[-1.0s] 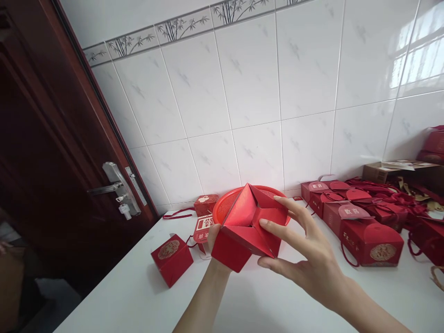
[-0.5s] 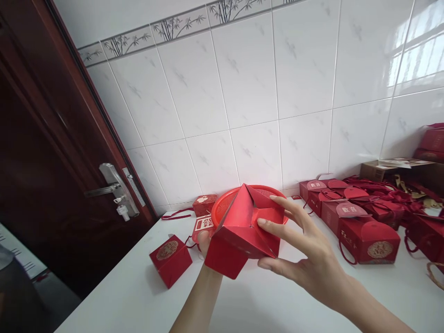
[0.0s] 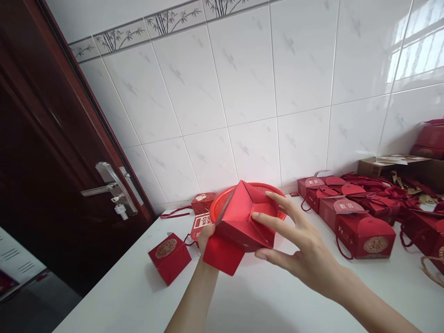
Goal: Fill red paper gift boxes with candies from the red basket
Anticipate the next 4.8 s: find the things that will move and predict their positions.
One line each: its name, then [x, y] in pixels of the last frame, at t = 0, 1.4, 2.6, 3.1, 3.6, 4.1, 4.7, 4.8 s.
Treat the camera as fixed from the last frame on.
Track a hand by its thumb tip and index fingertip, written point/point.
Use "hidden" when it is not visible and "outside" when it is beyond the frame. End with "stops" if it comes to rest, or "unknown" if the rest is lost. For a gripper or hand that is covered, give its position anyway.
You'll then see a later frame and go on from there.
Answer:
red paper gift box: [243, 225] [240, 227] [265, 286] [263, 279] [257, 277] stops
left hand: [215, 222]/[232, 220] [215, 224]/[235, 215] [256, 312]/[260, 315] [269, 320]/[273, 262] [242, 221]/[245, 221] [245, 240]/[249, 222] [250, 214]/[254, 212] [255, 224]/[258, 213]
right hand: [258, 251]/[255, 218] [256, 250]/[259, 215] [271, 280]/[269, 262] [280, 306]/[285, 275] [269, 217]/[269, 216] [255, 206]/[256, 206] [256, 203]/[257, 204] [256, 201]/[257, 201]

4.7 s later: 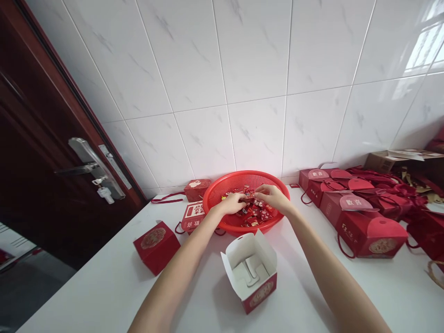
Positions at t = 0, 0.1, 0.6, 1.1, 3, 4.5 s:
handful of red wrapped candies: hidden hidden hidden [251, 198] [266, 188] [270, 187]
left hand: [247, 206]/[251, 203] [251, 216]/[255, 204] [255, 225]/[256, 218] [249, 192]/[245, 194] unknown
right hand: [254, 194]/[255, 195] [255, 192]/[255, 192] [256, 188]/[257, 189] [250, 191]/[252, 189] [261, 181]/[264, 182] [265, 176]/[269, 180]

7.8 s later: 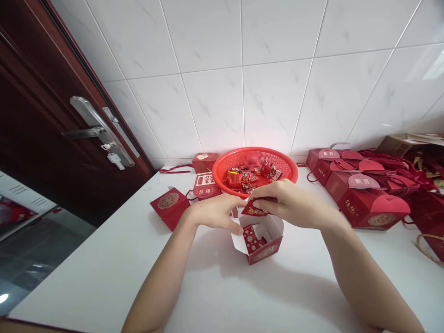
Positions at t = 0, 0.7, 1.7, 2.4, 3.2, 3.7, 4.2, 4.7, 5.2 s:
red paper gift box: [260, 240] [260, 239] [256, 229] [256, 234] [257, 237] [309, 227] outside [383, 143] [324, 140]
handful of red wrapped candies: [255, 209] [256, 232] [256, 232] hidden hidden hidden hidden hidden hidden
left hand: [244, 233]/[247, 220] [243, 233]/[253, 214] [244, 236]/[252, 203] [251, 224]/[243, 219] [253, 230]/[253, 224] [270, 229]/[265, 221] [278, 238]/[277, 238] [276, 230]/[276, 231] [273, 229]/[275, 231]
right hand: [258, 202]/[260, 216] [258, 202]/[256, 215] [275, 216]/[278, 215] [265, 244]/[270, 227] [247, 243]/[255, 227] [316, 224]/[309, 205] outside [384, 140]/[400, 128] [319, 133]/[329, 128]

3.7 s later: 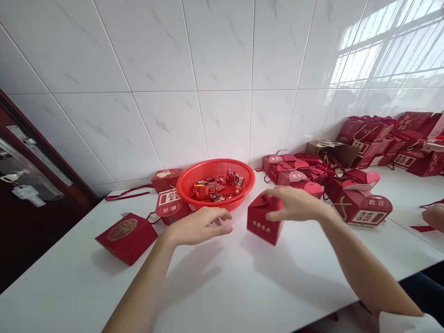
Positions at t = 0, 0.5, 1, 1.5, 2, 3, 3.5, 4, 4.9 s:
red paper gift box: [266, 218] [332, 170] [301, 150] [270, 150] [271, 151] stops
red paper gift box: [127, 238] [127, 238] [127, 238] [127, 238] [127, 238] [127, 238] [128, 242] [150, 248] [241, 229]
left hand: [234, 227]/[232, 223] [246, 236]/[245, 237] [244, 230]/[244, 232] [241, 230]/[244, 232] [241, 231]/[244, 232] [227, 243]/[237, 227] [142, 213]/[132, 222] [148, 232]/[151, 222] [253, 246]/[241, 255]
right hand: [268, 214]/[263, 201] [333, 163]/[340, 157] [301, 147]/[307, 139] [266, 144]/[272, 140] [266, 146]/[273, 140] [255, 262]/[240, 260] [245, 275]/[232, 277] [241, 244]/[233, 244] [249, 217]/[252, 214]

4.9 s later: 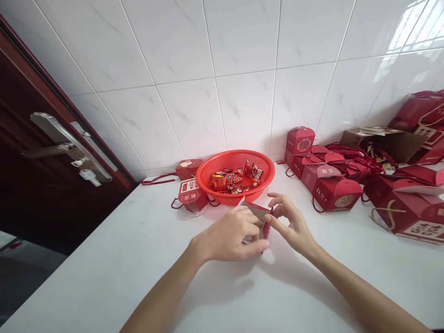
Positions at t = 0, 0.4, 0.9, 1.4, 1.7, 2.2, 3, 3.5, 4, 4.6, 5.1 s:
red paper gift box: [255, 225] [241, 229] [243, 233] [234, 235] [249, 226] stops
left hand: [268, 245]/[254, 252] [235, 238]/[254, 231] [234, 226]/[260, 218] [213, 251]/[232, 215] [236, 245]/[243, 215] [230, 188]/[232, 186] [243, 199]/[242, 192] [238, 185]/[240, 179] [227, 172]/[229, 161] [231, 193]/[228, 176] [225, 173]/[230, 170]
right hand: [265, 214]/[268, 211] [257, 235]/[258, 231] [254, 235]/[248, 218] [249, 237]/[252, 220] [260, 216]/[262, 208] [281, 186]/[275, 193] [247, 169]/[247, 169] [248, 178]/[248, 177] [253, 194]/[250, 189] [252, 199]/[250, 192] [252, 191]/[247, 192]

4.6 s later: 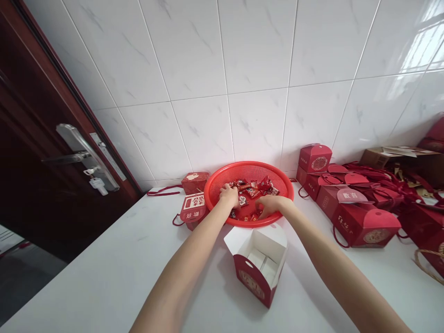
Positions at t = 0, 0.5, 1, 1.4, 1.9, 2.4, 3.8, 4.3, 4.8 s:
handful of red wrapped candies: hidden [255, 203] [260, 194] [260, 189] [266, 182] [256, 188] [264, 183] [272, 180] [273, 179]
left hand: [239, 212]/[236, 193] [233, 189]/[238, 186] [251, 214]/[252, 210] [245, 224]/[246, 216] [250, 195]/[248, 191] [251, 190]/[251, 185] [248, 208]/[250, 207] [266, 219]/[269, 210] [254, 193]/[252, 185]
right hand: [262, 221]/[260, 213] [263, 213]/[257, 214] [259, 193]/[259, 193] [262, 191]/[259, 187] [260, 186]/[262, 178] [257, 187]/[259, 186] [262, 184]/[264, 179] [271, 178]/[273, 172] [272, 177]/[275, 170]

